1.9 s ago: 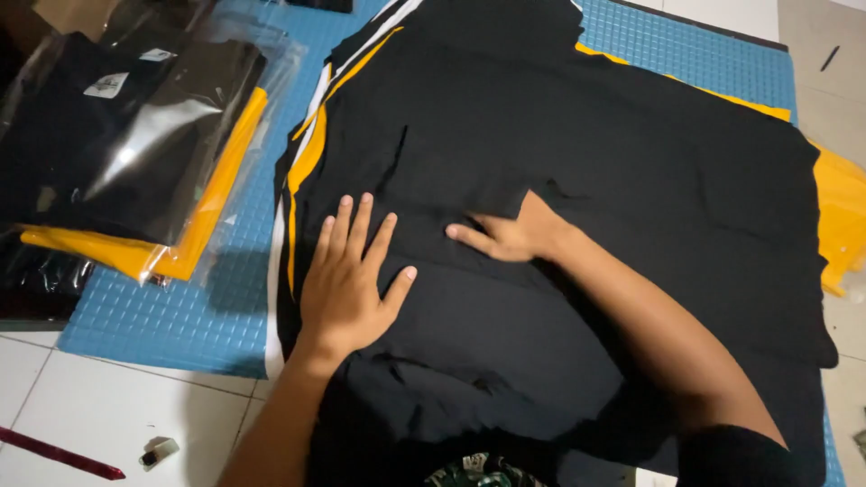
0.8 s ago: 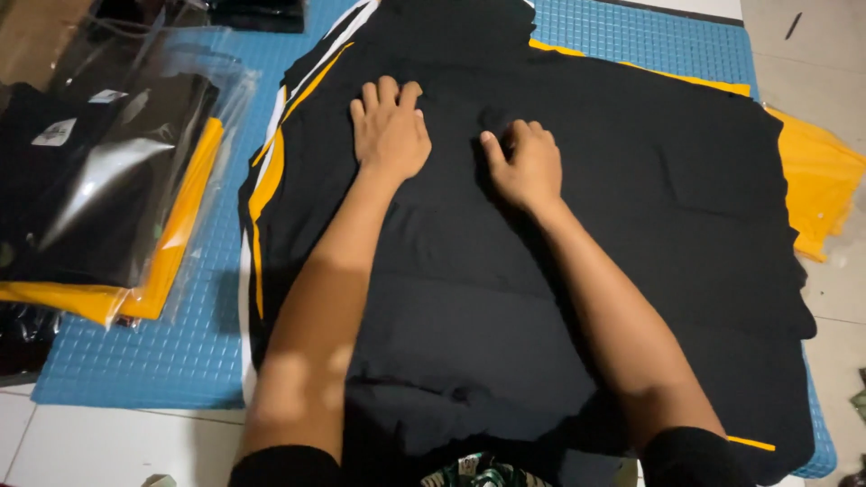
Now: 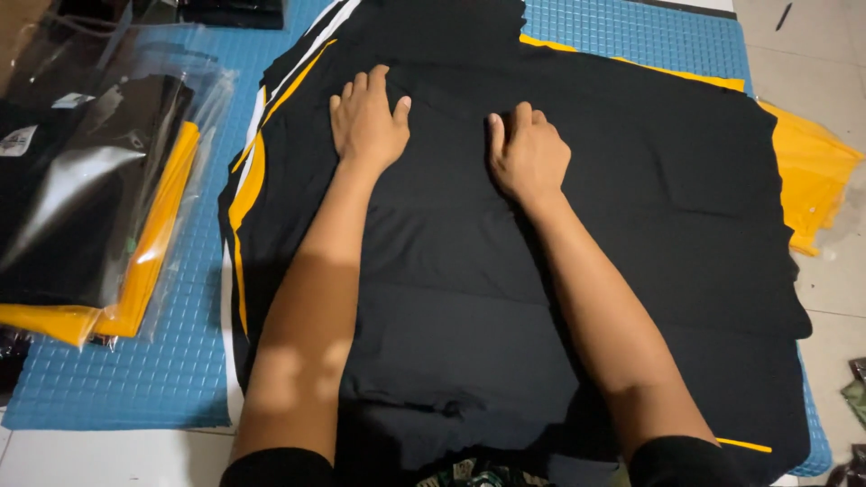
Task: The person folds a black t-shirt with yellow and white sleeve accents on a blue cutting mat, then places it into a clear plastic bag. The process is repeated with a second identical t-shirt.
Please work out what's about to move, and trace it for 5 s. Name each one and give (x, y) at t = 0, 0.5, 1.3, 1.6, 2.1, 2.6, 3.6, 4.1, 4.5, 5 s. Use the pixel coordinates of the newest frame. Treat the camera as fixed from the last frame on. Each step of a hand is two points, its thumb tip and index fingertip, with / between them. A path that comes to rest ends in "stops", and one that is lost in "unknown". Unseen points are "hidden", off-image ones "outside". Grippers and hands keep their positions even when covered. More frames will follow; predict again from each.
black t-shirt: (521, 183) (522, 190) (528, 199) (532, 202) (546, 187) (548, 182) (514, 185) (513, 189) (517, 185) (521, 186)
left hand: (404, 99)/(385, 68) (390, 94)/(395, 79) (335, 249)/(339, 255) (378, 235)/(380, 220) (427, 229)/(412, 180) (412, 217)/(376, 161) (531, 66)/(540, 56) (495, 45)/(495, 19) (433, 102)/(446, 71) (390, 90)/(393, 74)
right hand: (494, 119)/(516, 128) (507, 132)/(510, 125) (484, 263)/(489, 256) (482, 266)/(487, 235) (664, 238)/(710, 207) (780, 236)/(779, 223) (740, 101)/(733, 93) (766, 118)/(758, 107) (760, 117)/(756, 107) (759, 115)/(759, 105)

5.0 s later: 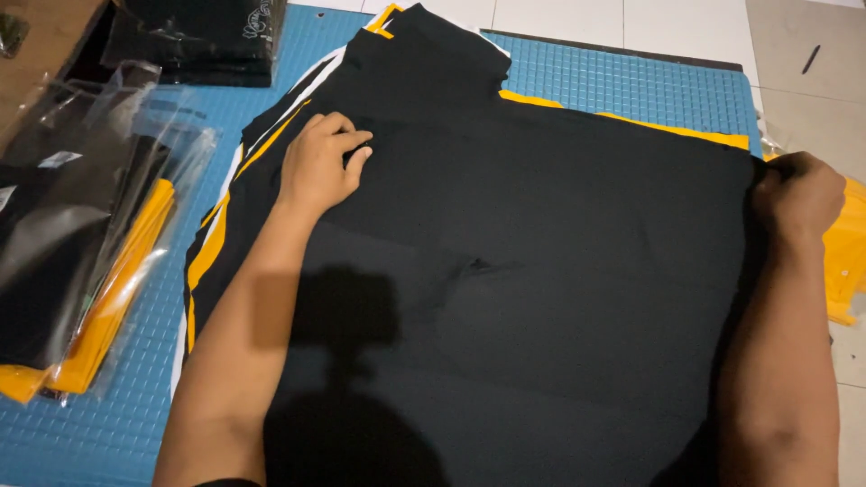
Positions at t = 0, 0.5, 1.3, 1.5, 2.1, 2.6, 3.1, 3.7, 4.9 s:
black t-shirt: (507, 243) (505, 241) (514, 241) (515, 239) (517, 235) (520, 235) (510, 260) (509, 275) (512, 290)
left hand: (366, 149)/(370, 133) (284, 94)/(296, 86) (340, 97)/(323, 98) (339, 97)/(333, 85) (331, 79)/(325, 79) (305, 96)/(297, 93) (282, 202)/(276, 193) (282, 231)/(273, 222) (277, 237)/(280, 225)
right hand: (773, 176)/(773, 165) (776, 175)/(766, 171) (791, 169)/(780, 161) (796, 167)/(792, 156) (802, 175)/(819, 161) outside/(864, 184) outside outside (827, 341)/(832, 346)

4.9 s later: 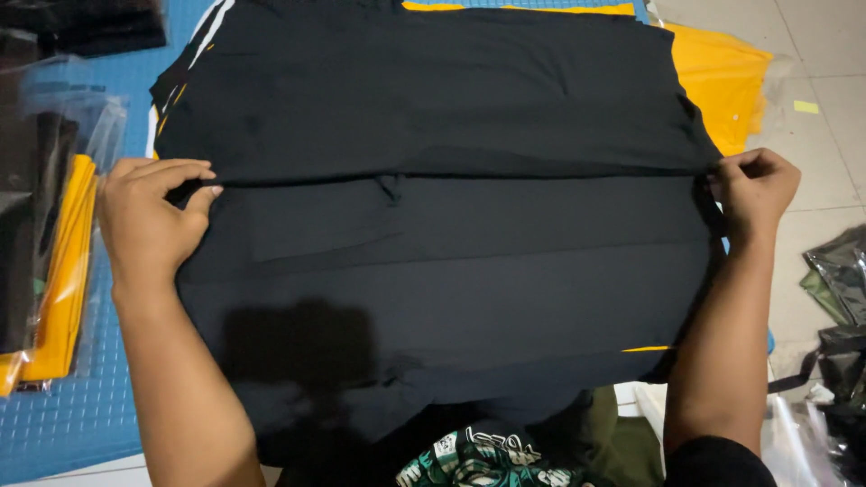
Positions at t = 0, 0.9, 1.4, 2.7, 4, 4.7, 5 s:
black t-shirt: (453, 187) (479, 173) (475, 178) (485, 182) (486, 178) (478, 172) (479, 173)
left hand: (212, 186)/(210, 172) (476, 179)/(491, 168) (479, 186)/(485, 185) (475, 185)/(486, 185) (481, 183)/(489, 174) (467, 182)/(470, 172) (458, 178)/(466, 175)
right hand: (724, 165)/(727, 167) (689, 105)/(690, 127) (703, 106)/(698, 118) (722, 63)/(728, 99) (692, 104)/(689, 122) (694, 188)/(695, 151) (718, 179)/(713, 157)

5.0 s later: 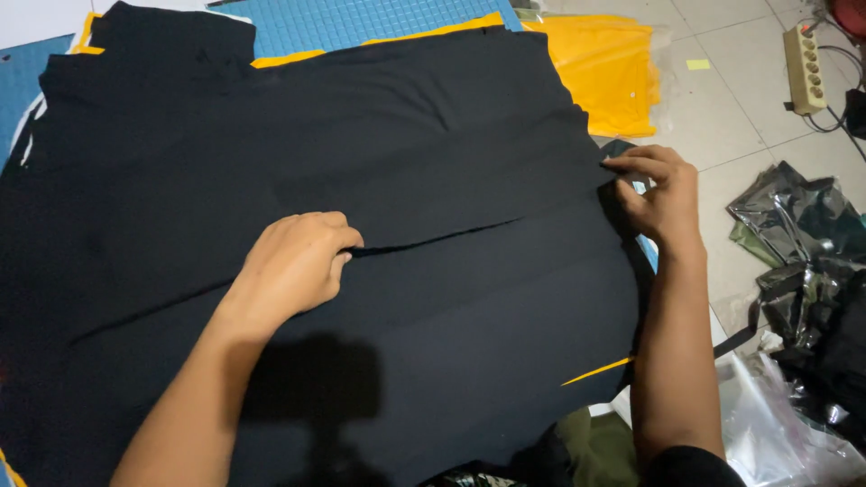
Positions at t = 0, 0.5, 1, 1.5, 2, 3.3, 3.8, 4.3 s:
black t-shirt: (372, 237) (371, 244) (356, 249) (349, 258) (348, 255) (277, 293) (326, 276) (319, 281)
left hand: (344, 255)/(355, 246) (336, 255)/(356, 257) (350, 263)/(361, 262) (150, 235)/(126, 194) (121, 269)/(78, 237) (110, 342)/(109, 317) (71, 286)/(55, 251) (70, 284)/(55, 249)
right hand: (617, 184)/(606, 165) (630, 199)/(608, 186) (527, 146)/(541, 109) (542, 140)/(558, 112) (539, 146)/(546, 126) (246, 442)/(236, 431) (182, 430)/(181, 422) outside/(188, 483)

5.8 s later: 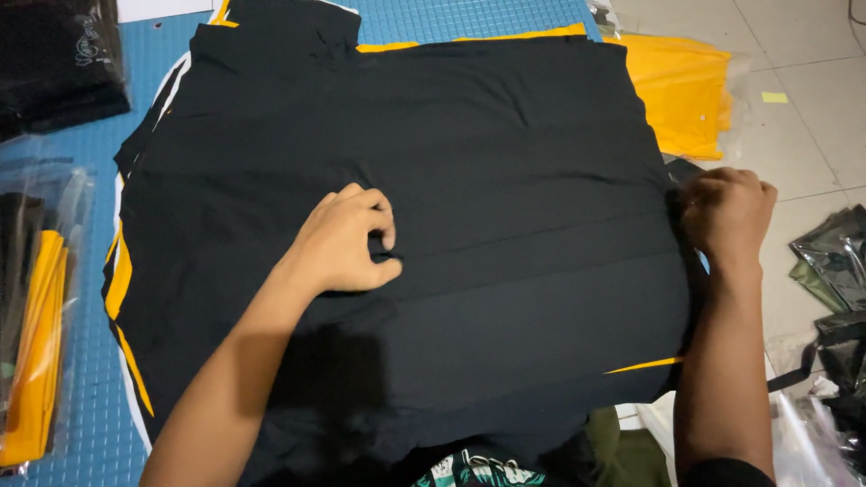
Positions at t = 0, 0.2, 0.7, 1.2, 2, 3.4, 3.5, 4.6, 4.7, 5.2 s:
black t-shirt: (433, 223) (430, 220) (423, 219) (408, 227) (385, 227) (405, 216) (405, 217) (431, 219) (433, 225) (446, 227)
left hand: (395, 266)/(383, 256) (451, 199)/(455, 185) (295, 198)/(279, 160) (167, 194)/(149, 167) (277, 221)/(285, 197) (226, 197)/(217, 187) (225, 203)/(212, 191) (315, 229)/(309, 183) (383, 259)/(382, 219) (385, 249)/(391, 250)
right hand: (699, 207)/(682, 199) (636, 160)/(635, 130) (570, 131)/(611, 109) (606, 127)/(635, 122) (343, 304)/(313, 304) (345, 184)/(354, 157) (346, 188)/(351, 156) (629, 150)/(647, 141) (659, 160)/(654, 161) (679, 203)/(689, 225)

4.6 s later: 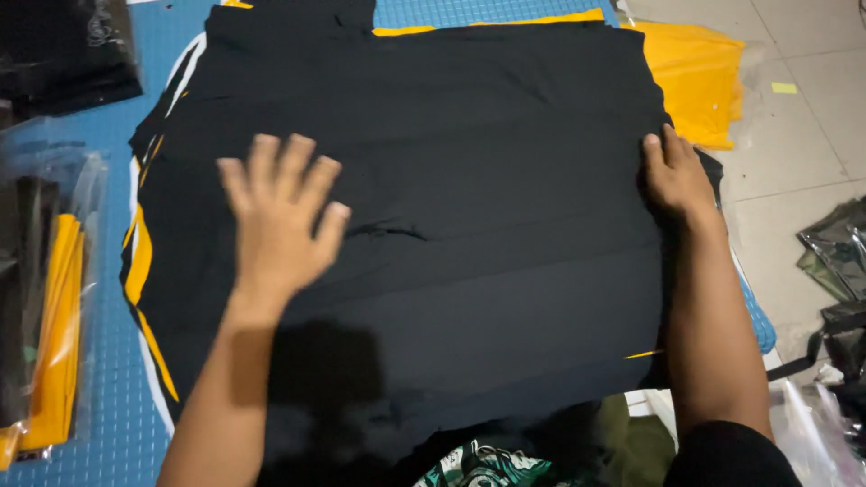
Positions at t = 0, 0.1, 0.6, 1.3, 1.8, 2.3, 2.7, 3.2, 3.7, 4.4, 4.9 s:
black t-shirt: (447, 206) (448, 212) (467, 212) (464, 215) (464, 209) (455, 203) (455, 209) (457, 204) (451, 208) (449, 201) (401, 212)
left hand: (340, 212)/(335, 166) (409, 243)/(408, 202) (409, 233)/(416, 234) (392, 237)/(410, 243) (491, 179)/(485, 139) (492, 216)/(462, 165) (511, 253)/(502, 200) (522, 293)/(504, 229) (520, 301)/(502, 234) (490, 188)/(466, 165) (455, 164)/(438, 155)
right hand: (651, 136)/(667, 127) (680, 146)/(672, 147) (698, 190)/(707, 212) (716, 192)/(718, 209) (573, 148)/(602, 111) (635, 102)/(638, 91) (665, 113)/(669, 113) (696, 91)/(708, 98) (688, 157)/(698, 163) (532, 150)/(539, 136) (463, 185)/(454, 169)

